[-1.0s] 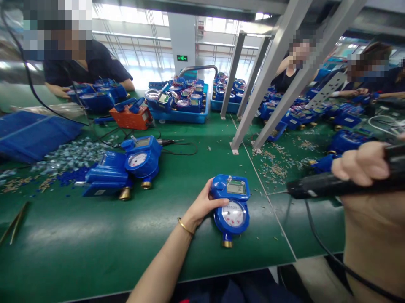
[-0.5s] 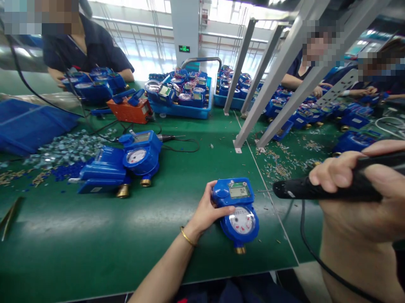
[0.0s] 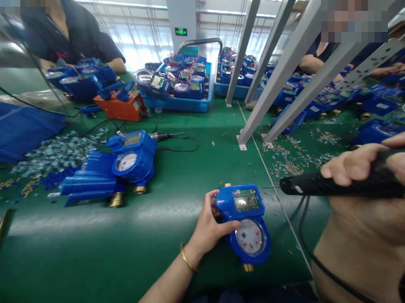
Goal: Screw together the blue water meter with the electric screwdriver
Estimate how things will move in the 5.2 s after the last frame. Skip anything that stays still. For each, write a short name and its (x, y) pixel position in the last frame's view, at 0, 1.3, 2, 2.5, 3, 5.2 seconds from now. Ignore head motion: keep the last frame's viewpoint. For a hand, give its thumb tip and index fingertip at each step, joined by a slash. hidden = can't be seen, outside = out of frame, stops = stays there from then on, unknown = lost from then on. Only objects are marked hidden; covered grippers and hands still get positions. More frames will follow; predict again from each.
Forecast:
blue water meter: (244, 224) (236, 218) (240, 220) (245, 222) (245, 225) (245, 229)
black electric screwdriver: hidden (324, 136) outside (403, 213) (358, 219) (328, 262)
left hand: (242, 224)/(222, 194) (242, 213)/(227, 196) (242, 220)/(231, 196) (245, 224)/(230, 195) (247, 227)/(230, 197) (232, 214)/(225, 200)

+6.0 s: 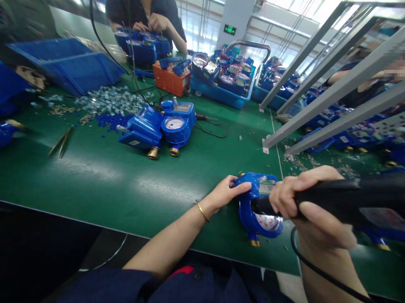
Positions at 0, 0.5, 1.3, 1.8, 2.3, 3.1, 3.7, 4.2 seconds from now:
blue water meter: (257, 206) (257, 209) (257, 208) (261, 209) (257, 208) (263, 204) (250, 194) (236, 189)
black electric screwdriver: (329, 202) (313, 204) (306, 208) (306, 176) (306, 165) (309, 181) stops
left hand: (254, 186)/(244, 183) (256, 188)/(245, 185) (255, 188)/(243, 186) (254, 189)/(242, 184) (257, 205)/(236, 175) (255, 192)/(243, 192) (251, 180)/(243, 177) (234, 174)/(226, 174)
right hand: (298, 205)/(299, 190) (314, 231)/(300, 210) (295, 206)/(311, 201) unknown

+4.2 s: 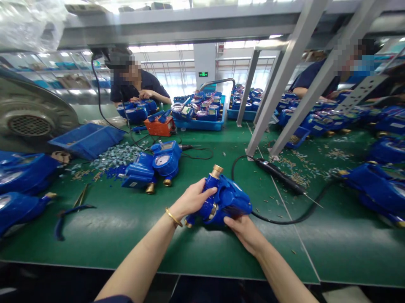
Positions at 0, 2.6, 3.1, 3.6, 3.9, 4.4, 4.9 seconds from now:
blue water meter: (221, 202) (231, 214) stops
black electric screwdriver: (280, 177) (271, 211) (270, 206) (269, 202) (276, 205) (278, 217) (280, 231)
left hand: (215, 189)/(212, 191) (240, 211)/(234, 203) (240, 213)/(234, 202) (241, 214)/(235, 203) (240, 214)/(234, 203) (241, 211)/(233, 201) (241, 209)/(234, 202)
right hand: (225, 228)/(219, 212) (266, 202)/(271, 212) unknown

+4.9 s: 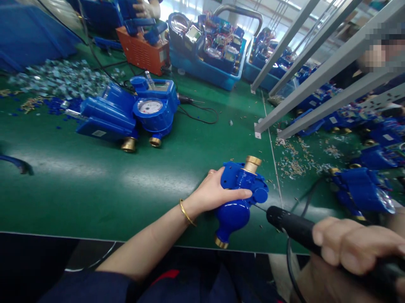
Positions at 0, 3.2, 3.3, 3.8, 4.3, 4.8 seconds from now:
blue water meter: (238, 198) (237, 192) (236, 191) (239, 198) (241, 189) (240, 181)
black electric screwdriver: (332, 245) (313, 212) (282, 214) (297, 214) (310, 178) (341, 94)
left hand: (253, 195)/(238, 182) (245, 190)/(231, 179) (239, 180)/(227, 174) (249, 204)/(254, 185) (247, 202)/(261, 189) (244, 191)/(256, 183)
right hand: outside/(360, 269) (304, 196)/(298, 174) (275, 200)/(266, 172) (286, 198)/(277, 181) unknown

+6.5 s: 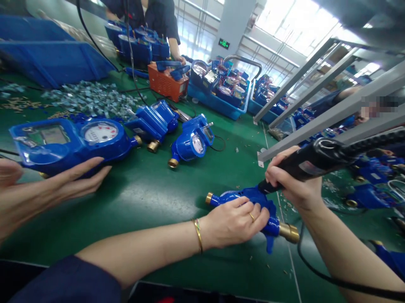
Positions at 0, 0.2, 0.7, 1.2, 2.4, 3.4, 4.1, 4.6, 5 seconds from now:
blue water meter: (251, 210) (250, 208) (250, 207) (252, 204) (252, 204) stops
black electric screwdriver: (301, 166) (294, 162) (288, 154) (277, 152) (283, 152) (277, 151) (289, 153) (278, 150) (281, 149)
left hand: (259, 222)/(264, 212) (260, 219)/(264, 209) (260, 219)/(264, 207) (258, 208)/(261, 200) (257, 208)/(262, 202) (253, 208)/(263, 201) (253, 209)/(262, 201) stops
right hand: (266, 170)/(276, 165) (262, 163)/(271, 163) (266, 163)/(270, 156) (254, 148)/(261, 147) (262, 151)/(266, 149) (257, 146)/(263, 150) (272, 153)/(271, 150) (259, 151)/(263, 153) (259, 148)/(264, 151)

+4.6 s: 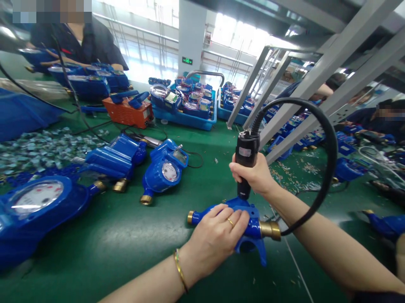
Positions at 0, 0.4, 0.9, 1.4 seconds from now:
black electric screwdriver: (246, 163) (247, 162) (298, 121) (245, 150)
right hand: (228, 168)/(234, 169) (226, 166)/(234, 166) (260, 134)/(263, 129) (221, 156)/(226, 155)

